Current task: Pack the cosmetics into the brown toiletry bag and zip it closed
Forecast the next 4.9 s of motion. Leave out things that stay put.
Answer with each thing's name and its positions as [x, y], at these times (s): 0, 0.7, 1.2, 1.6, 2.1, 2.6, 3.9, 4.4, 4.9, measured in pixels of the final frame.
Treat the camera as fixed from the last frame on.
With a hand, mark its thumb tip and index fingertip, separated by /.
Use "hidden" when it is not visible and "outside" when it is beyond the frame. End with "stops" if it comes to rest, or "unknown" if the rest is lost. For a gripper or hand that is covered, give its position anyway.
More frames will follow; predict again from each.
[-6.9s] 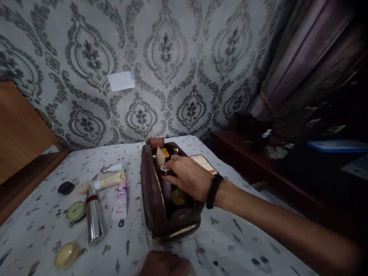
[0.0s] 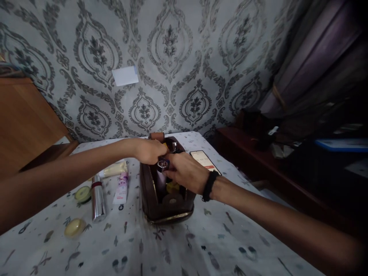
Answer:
pale pink bottle with silver cap: [162, 172] [158, 172] [158, 172] [158, 172] [158, 172] [158, 172] [158, 172] [158, 178] [161, 173]
cream tube with white cap: [114, 169] [114, 169] [114, 169] [112, 170] [105, 164] [91, 201] hidden hidden hidden
left hand: [157, 159]/[160, 161] [123, 147]/[127, 145] [97, 172]/[100, 168] [104, 177]/[107, 171] [98, 173]/[99, 167] [83, 218]/[87, 199] unknown
right hand: [166, 172]/[165, 170] [170, 182]/[180, 200] [108, 248]/[109, 260] [112, 205]/[115, 190] [117, 202]/[112, 199] [107, 192]/[103, 196] [167, 172]/[162, 174] [155, 166]/[154, 164] [161, 164]/[156, 164]

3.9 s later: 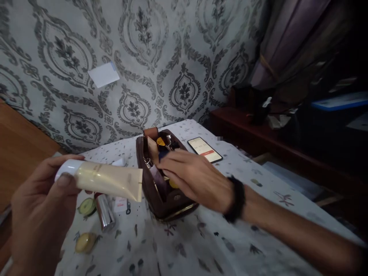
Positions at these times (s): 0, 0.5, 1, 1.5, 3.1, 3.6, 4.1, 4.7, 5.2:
cream tube with white cap: hidden hidden hidden [115, 167] [127, 162] hidden hidden [168, 183] [168, 182]
right hand: [164, 170]/[159, 172] [152, 165]/[151, 163] [158, 162]/[152, 163] [156, 161]/[151, 162] [181, 194]/[175, 197] [196, 208]/[182, 201] [194, 207]/[184, 202] stops

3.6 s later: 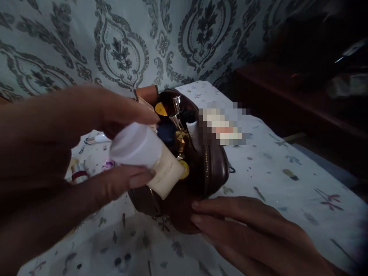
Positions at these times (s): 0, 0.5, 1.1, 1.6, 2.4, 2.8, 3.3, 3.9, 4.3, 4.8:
cream tube with white cap: hidden hidden [167, 179] [168, 177] [166, 175] [165, 177] [164, 163] stops
right hand: [216, 230]/[192, 217] [216, 233]/[197, 223] [216, 232]/[198, 225] [218, 232]/[197, 224] [216, 229]/[197, 224] [215, 232]/[194, 229] outside/[204, 263] [97, 235]/[92, 232] [89, 216]/[85, 207] [82, 220]/[85, 210]

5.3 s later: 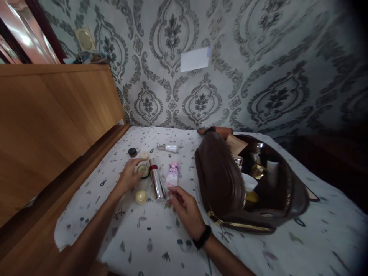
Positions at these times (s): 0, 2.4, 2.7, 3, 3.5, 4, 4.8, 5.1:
small white bottle with silver cap: [168, 148] hidden hidden [273, 205] [267, 200] [262, 196] stops
right hand: [170, 194]/[166, 190] [295, 239]/[274, 230] [306, 243]/[285, 230] [309, 244]/[288, 230] [310, 246]/[291, 230] [303, 230]/[290, 202] [320, 274]/[308, 251] [197, 238]/[186, 231]

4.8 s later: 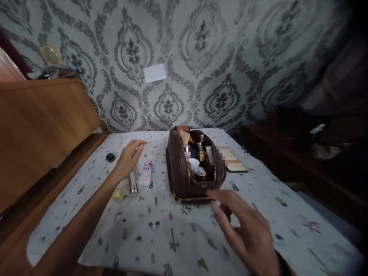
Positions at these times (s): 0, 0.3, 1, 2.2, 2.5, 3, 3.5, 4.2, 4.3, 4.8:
small black jar: [110, 157] [110, 157] [110, 157] [110, 157] [110, 154] [111, 168] [112, 173] [114, 180] stops
small cream jar: [126, 159] [126, 159] [126, 159] [126, 159] [126, 159] [126, 159] [126, 159] [128, 161] [126, 157] [112, 161]
left hand: [143, 146]/[148, 144] [120, 168]/[123, 166] [119, 171]/[124, 166] [119, 162]/[125, 157] [115, 156]/[117, 153] [112, 163]/[116, 167] [124, 175]/[123, 161] [130, 161]/[129, 159] [126, 156]/[127, 155] [117, 163]/[117, 154]
right hand: [210, 204]/[204, 193] [154, 212]/[148, 209] [146, 172]/[146, 161] [145, 172]/[144, 165] [145, 172]/[143, 165] [145, 172]/[142, 165] [150, 171]/[145, 161] stops

